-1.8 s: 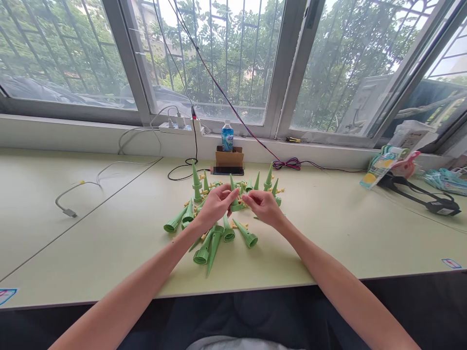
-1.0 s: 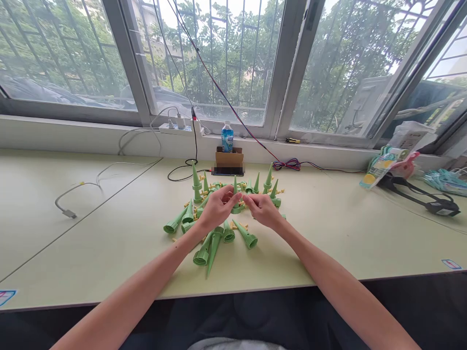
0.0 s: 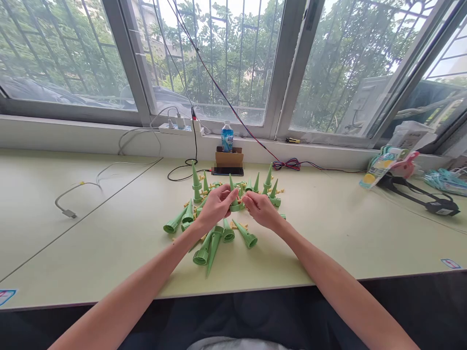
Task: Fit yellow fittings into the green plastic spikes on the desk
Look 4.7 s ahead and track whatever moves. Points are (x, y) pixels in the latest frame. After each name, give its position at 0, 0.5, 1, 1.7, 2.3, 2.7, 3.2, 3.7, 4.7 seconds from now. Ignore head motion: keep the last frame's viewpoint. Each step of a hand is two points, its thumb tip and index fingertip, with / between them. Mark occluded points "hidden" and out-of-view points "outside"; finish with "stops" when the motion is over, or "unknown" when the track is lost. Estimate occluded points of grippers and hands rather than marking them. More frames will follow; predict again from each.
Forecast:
left hand: (241, 190)/(231, 200) (245, 197)/(235, 203) (247, 199)/(234, 204) (243, 196)/(237, 203) (240, 191)/(234, 199) (241, 191)/(234, 199) (245, 198)/(238, 202) (239, 187)/(234, 196) (248, 201)/(239, 205)
right hand: (244, 197)/(251, 208) (245, 192)/(255, 212) (244, 192)/(257, 211) (244, 193)/(255, 212) (244, 194)/(250, 208) (243, 195)/(248, 208) (244, 193)/(251, 210) (241, 197)/(242, 203) (244, 192)/(257, 210)

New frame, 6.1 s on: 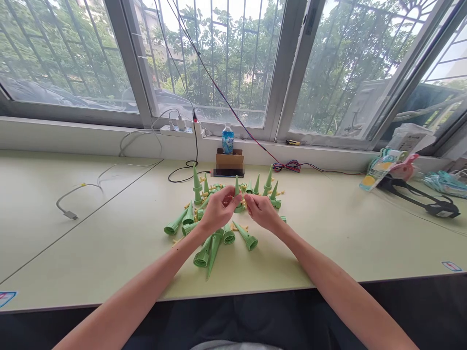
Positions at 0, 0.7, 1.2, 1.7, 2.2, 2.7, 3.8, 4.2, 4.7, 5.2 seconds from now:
left hand: (244, 198)/(241, 200) (240, 189)/(236, 196) (245, 199)/(238, 204) (248, 204)/(241, 206) (244, 193)/(237, 199) (246, 201)/(239, 202) (243, 194)/(238, 197) (247, 197)/(241, 201) (250, 203)/(241, 205) (248, 199)/(240, 204)
right hand: (245, 195)/(252, 211) (244, 199)/(243, 201) (247, 195)/(254, 210) (245, 193)/(256, 211) (244, 197)/(243, 202) (245, 196)/(250, 210) (244, 198)/(246, 204) (247, 194)/(253, 209) (247, 193)/(256, 212) (247, 192)/(253, 208)

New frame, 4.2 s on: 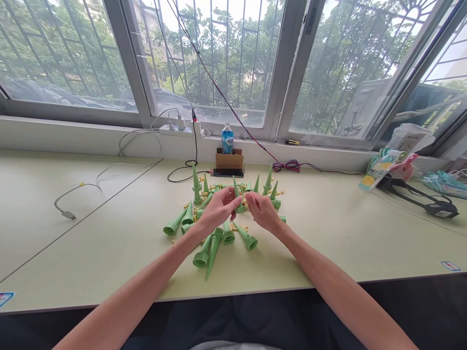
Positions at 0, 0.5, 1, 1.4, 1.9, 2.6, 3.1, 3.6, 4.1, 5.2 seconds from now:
right hand: (247, 194)/(252, 209) (247, 193)/(256, 212) (247, 192)/(252, 208) (246, 196)/(243, 200) (245, 196)/(252, 209) (247, 193)/(251, 209) (247, 194)/(251, 205) (248, 194)/(253, 207) stops

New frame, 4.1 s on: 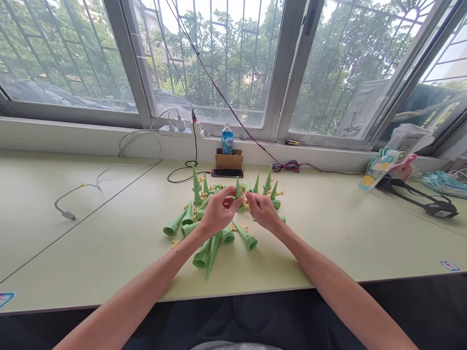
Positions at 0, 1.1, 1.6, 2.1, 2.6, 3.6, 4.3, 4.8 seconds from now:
green plastic spike: (238, 194) (238, 197) (242, 199) (241, 197) (244, 198) (244, 206) (243, 204) (242, 200)
left hand: (246, 201)/(242, 200) (247, 198)/(240, 202) (249, 205)/(244, 206) (248, 203)/(244, 202) (244, 199)/(243, 194) (247, 201)/(242, 197) (249, 204)/(243, 194) (238, 187)/(238, 194)

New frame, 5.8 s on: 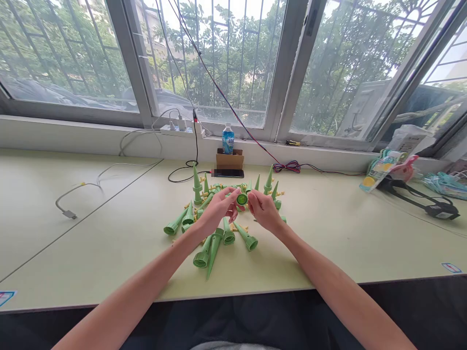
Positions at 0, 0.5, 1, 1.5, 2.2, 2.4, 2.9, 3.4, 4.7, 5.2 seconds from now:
left hand: (243, 190)/(241, 197) (244, 191)/(241, 195) (245, 194)/(242, 195) (249, 200)/(242, 190) (249, 207)/(246, 191) (248, 206)/(246, 190) (240, 188)/(237, 194) (245, 192)/(241, 198) (250, 208)/(244, 194) (249, 203)/(241, 191)

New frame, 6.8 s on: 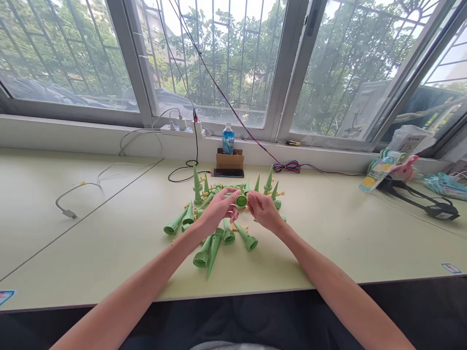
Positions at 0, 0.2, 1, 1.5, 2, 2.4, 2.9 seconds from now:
left hand: (243, 190)/(240, 195) (244, 192)/(240, 194) (245, 194)/(241, 193) (249, 206)/(249, 193) (250, 200)/(243, 184) (242, 187)/(242, 197) (245, 192)/(241, 199)

